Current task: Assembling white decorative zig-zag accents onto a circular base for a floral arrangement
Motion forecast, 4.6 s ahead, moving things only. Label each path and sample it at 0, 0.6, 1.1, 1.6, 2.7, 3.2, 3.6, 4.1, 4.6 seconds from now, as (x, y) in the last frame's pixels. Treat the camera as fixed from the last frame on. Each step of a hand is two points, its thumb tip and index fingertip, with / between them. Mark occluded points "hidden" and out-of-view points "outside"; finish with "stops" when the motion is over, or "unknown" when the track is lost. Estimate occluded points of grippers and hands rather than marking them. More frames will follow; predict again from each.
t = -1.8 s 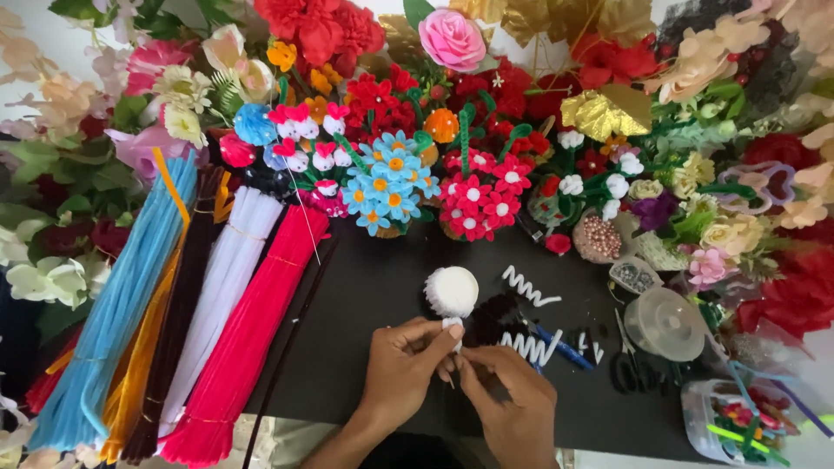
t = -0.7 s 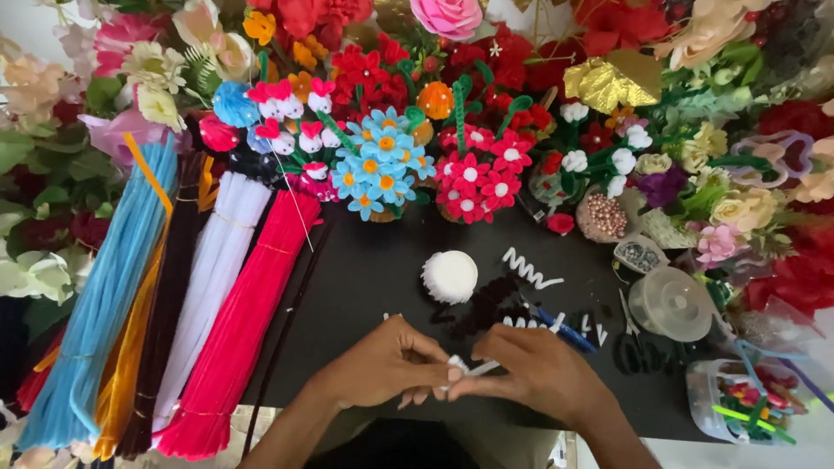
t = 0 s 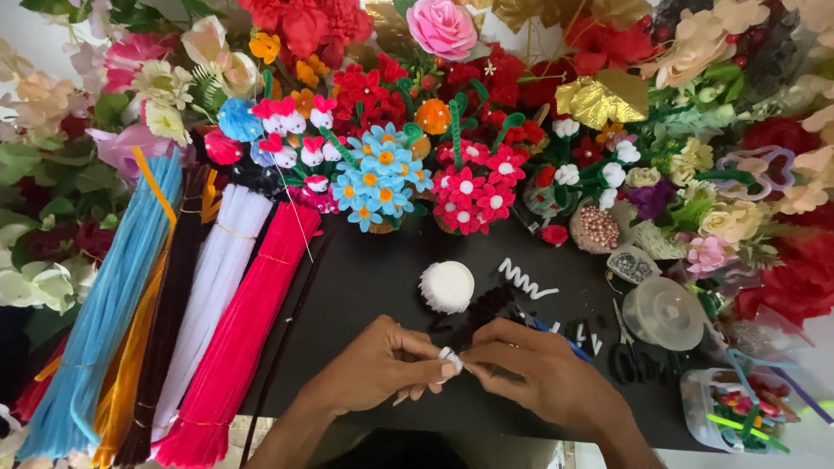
white zig-zag pipe cleaner: (451, 360) (451, 341) (450, 326) (443, 326) (441, 334) (451, 373) (447, 367) (447, 361) (442, 334)
left hand: (458, 368)/(443, 391) (462, 346)/(456, 374) (456, 331)/(463, 351) (454, 324)/(448, 357) (453, 336)/(442, 371) (463, 378)/(452, 403) (461, 372)/(450, 395) (460, 362)/(449, 388) (450, 335)/(443, 365)
right hand: (479, 376)/(459, 362) (468, 354)/(464, 336) (465, 362)/(462, 331) (457, 364)/(455, 344) (449, 376)/(452, 361) (466, 390)/(455, 372) (475, 375)/(464, 362) (474, 365)/(466, 357) (478, 345)/(474, 330)

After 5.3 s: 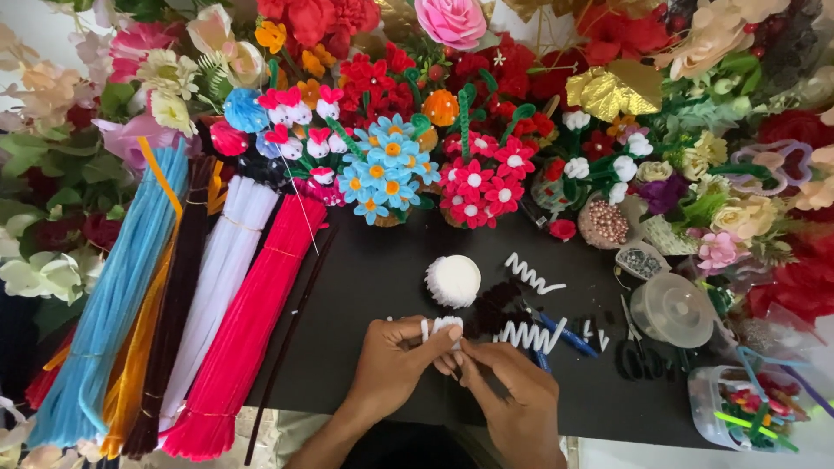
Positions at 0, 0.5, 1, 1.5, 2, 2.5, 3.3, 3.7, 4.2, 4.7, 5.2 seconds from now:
white zig-zag pipe cleaner: (443, 327) (443, 333) (442, 369) (430, 363) (430, 363) (430, 363) (417, 363) (415, 371) (401, 383) (449, 337) (446, 333)
blue-handled pliers: (554, 337) (554, 337) (554, 337) (554, 337) (599, 323) (639, 329) (775, 356) (575, 391) (496, 416) (459, 389) (461, 383)
left hand: (459, 329)/(458, 354) (443, 325)/(451, 349) (417, 366)/(418, 343) (410, 354)/(407, 332) (384, 338)/(381, 316) (414, 375)/(406, 344) (399, 359)/(384, 323) (393, 365)/(393, 360) (383, 367)/(384, 360) (430, 343)/(429, 321) (428, 344)/(430, 331)
right hand: (463, 360)/(459, 342) (480, 359)/(475, 345) (477, 392)/(470, 375) (535, 371)/(571, 326) (577, 358)/(623, 319) (625, 367)/(661, 329) (782, 411)/(722, 336) (593, 430)/(524, 376) (521, 427)/(458, 405) (474, 402)/(435, 392) (481, 394)/(437, 390)

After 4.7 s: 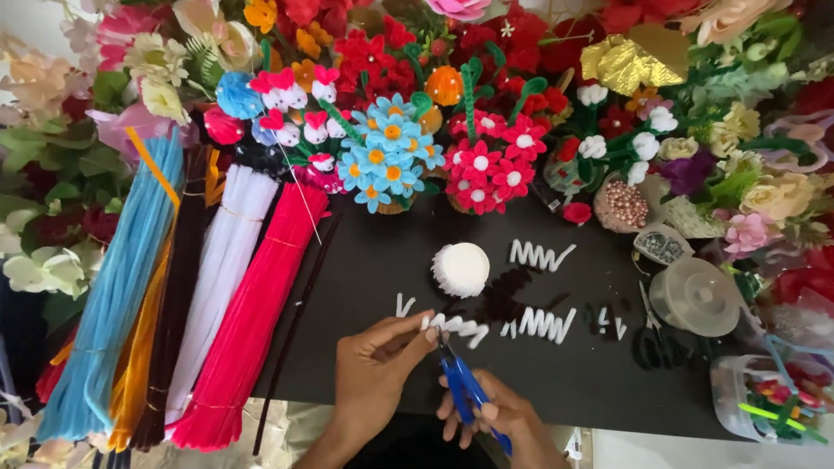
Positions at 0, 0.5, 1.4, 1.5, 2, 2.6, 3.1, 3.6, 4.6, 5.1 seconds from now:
white zig-zag pipe cleaner: (455, 327) (451, 323) (454, 309) (454, 308) (453, 304) (454, 288) (452, 292) (454, 294) (452, 296) (452, 302)
blue-handled pliers: (463, 384) (466, 380) (466, 356) (466, 355) (459, 354) (473, 338) (462, 338) (459, 339) stops
round white base: (460, 270) (460, 270) (460, 270) (460, 270) (460, 270) (476, 260) stops
left hand: (435, 333)/(434, 311) (433, 335)/(435, 321) (436, 319)/(437, 310) (433, 316)/(435, 308) (433, 315)/(440, 308) (445, 296)/(454, 283) (434, 298)/(442, 283) (434, 300)/(446, 288) (432, 302)/(441, 292) (431, 305)/(441, 297)
right hand: (482, 392)/(443, 381) (488, 385)/(444, 380) (482, 355)/(446, 359) (481, 355)/(447, 359) (471, 352)/(442, 359) (483, 345)/(455, 342) (467, 330)/(446, 347) (468, 332)/(443, 345) (465, 334)/(446, 366) (465, 343)/(449, 372)

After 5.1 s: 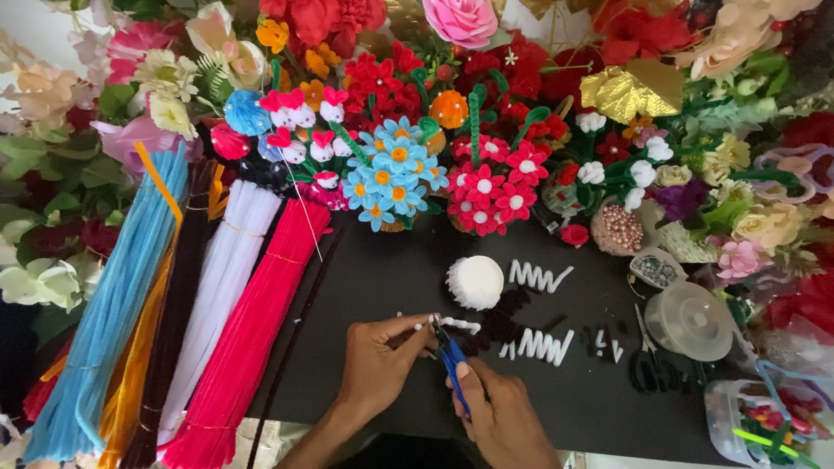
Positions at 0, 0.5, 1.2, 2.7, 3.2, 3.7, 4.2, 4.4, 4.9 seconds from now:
white zig-zag pipe cleaner: (451, 322) (436, 319) (433, 321) (427, 325) (426, 324) (425, 328) (413, 320) stops
right hand: (464, 365)/(447, 394) (467, 357)/(442, 377) (465, 357)/(443, 382) (463, 358)/(442, 389) (455, 362)/(440, 399) (454, 365)/(448, 403) (457, 360)/(435, 387) (455, 362)/(440, 401) (456, 360)/(443, 394)

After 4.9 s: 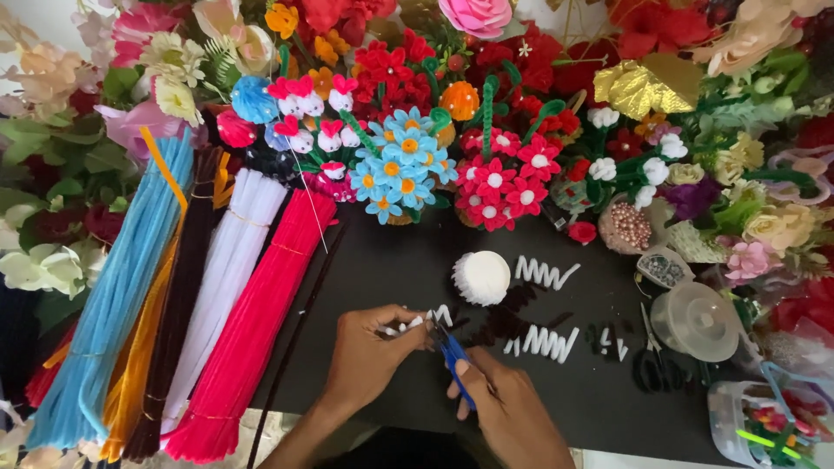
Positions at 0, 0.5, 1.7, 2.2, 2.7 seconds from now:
left hand: (428, 324)/(435, 325) (426, 320)/(438, 306) (425, 315)/(427, 304) (432, 320)/(433, 318) (434, 329)/(432, 304)

